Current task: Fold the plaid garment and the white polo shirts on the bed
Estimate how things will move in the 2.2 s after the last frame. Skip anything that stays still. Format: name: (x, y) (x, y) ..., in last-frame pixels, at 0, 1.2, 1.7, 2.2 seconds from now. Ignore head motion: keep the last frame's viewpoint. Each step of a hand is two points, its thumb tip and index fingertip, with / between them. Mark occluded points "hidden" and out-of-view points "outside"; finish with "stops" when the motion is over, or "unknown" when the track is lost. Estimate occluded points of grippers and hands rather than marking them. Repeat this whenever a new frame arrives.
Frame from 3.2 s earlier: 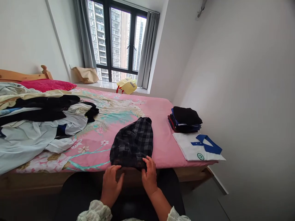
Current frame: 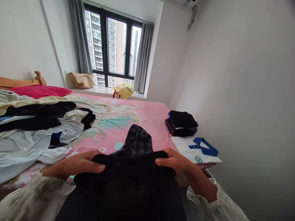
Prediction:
black and gray plaid pants: (129, 169) (134, 158) (132, 164) (136, 174)
left hand: (104, 166)/(103, 164) (132, 176)/(132, 157) (134, 191)/(138, 167) (156, 220)/(169, 204)
right hand: (156, 161)/(157, 167) (139, 176)/(138, 163) (151, 176)/(146, 172) (165, 180)/(162, 179)

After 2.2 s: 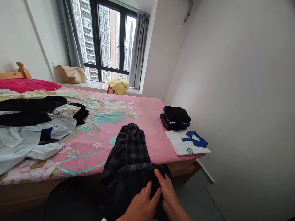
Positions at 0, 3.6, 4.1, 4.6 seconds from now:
black and gray plaid pants: (130, 166) (185, 109) (145, 134) (115, 153)
left hand: (149, 205)/(160, 190) (117, 180)/(122, 175) unknown

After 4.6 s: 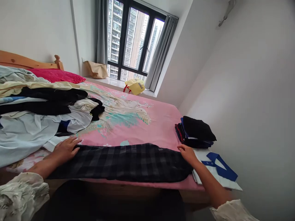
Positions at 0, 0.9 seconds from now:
left hand: (79, 146)/(82, 140) (85, 155)/(91, 148)
right hand: (180, 149)/(177, 149) (145, 149)/(141, 148)

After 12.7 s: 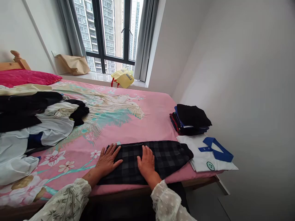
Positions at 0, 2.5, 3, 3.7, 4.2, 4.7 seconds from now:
black and gray plaid pants: (138, 161) (141, 159) (124, 167) (124, 167) (127, 169) (134, 165)
left hand: (121, 160)/(120, 148) (152, 160)/(151, 150) unknown
right hand: (139, 157)/(142, 148) (176, 146)/(174, 142) (120, 158)/(130, 149) (121, 171)/(119, 164) (137, 156)/(134, 149) (151, 160)/(149, 161)

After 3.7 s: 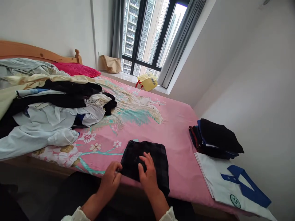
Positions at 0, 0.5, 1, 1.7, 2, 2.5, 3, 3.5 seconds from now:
black and gray plaid pants: (144, 163) (147, 165) (151, 164) (149, 164) (149, 164) (162, 156) (148, 167) (149, 172)
left hand: (118, 173)/(121, 171) (145, 152)/(152, 145) (152, 160)/(155, 148) (152, 161)/(153, 148) (150, 162)/(150, 148) unknown
right hand: (141, 165)/(139, 158) (156, 156)/(154, 149) (168, 166)/(164, 166) (160, 157)/(165, 148) (162, 168)/(159, 163) (158, 133)/(158, 127) (170, 180)/(175, 177) (165, 184)/(155, 178)

